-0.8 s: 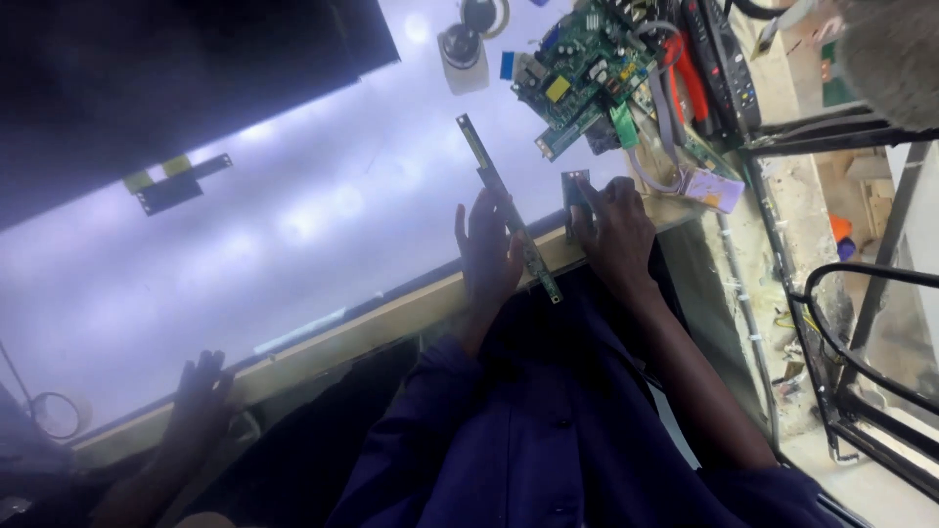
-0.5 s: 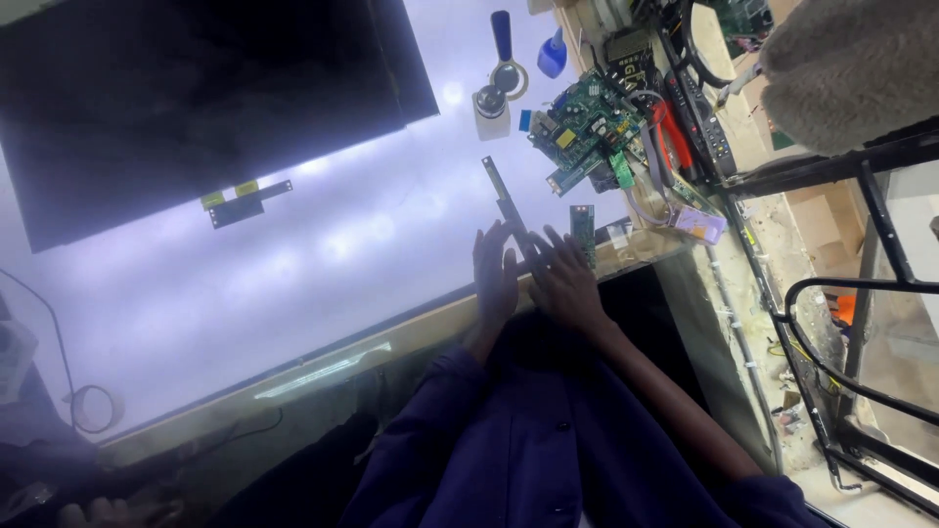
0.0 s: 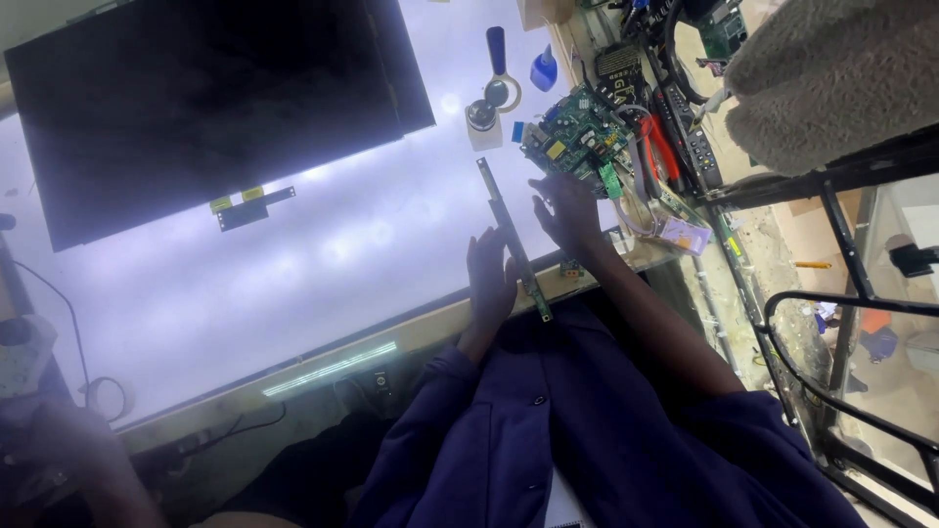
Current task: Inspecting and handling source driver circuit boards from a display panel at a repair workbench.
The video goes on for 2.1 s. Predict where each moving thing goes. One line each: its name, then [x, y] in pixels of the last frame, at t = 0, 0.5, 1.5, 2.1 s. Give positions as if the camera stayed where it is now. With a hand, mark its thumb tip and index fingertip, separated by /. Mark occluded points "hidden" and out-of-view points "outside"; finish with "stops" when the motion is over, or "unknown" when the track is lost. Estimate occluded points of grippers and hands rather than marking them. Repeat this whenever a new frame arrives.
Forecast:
right hand: [535, 197]/[526, 185] [544, 113]/[548, 117] [496, 107]/[482, 105] [500, 131]/[479, 130]

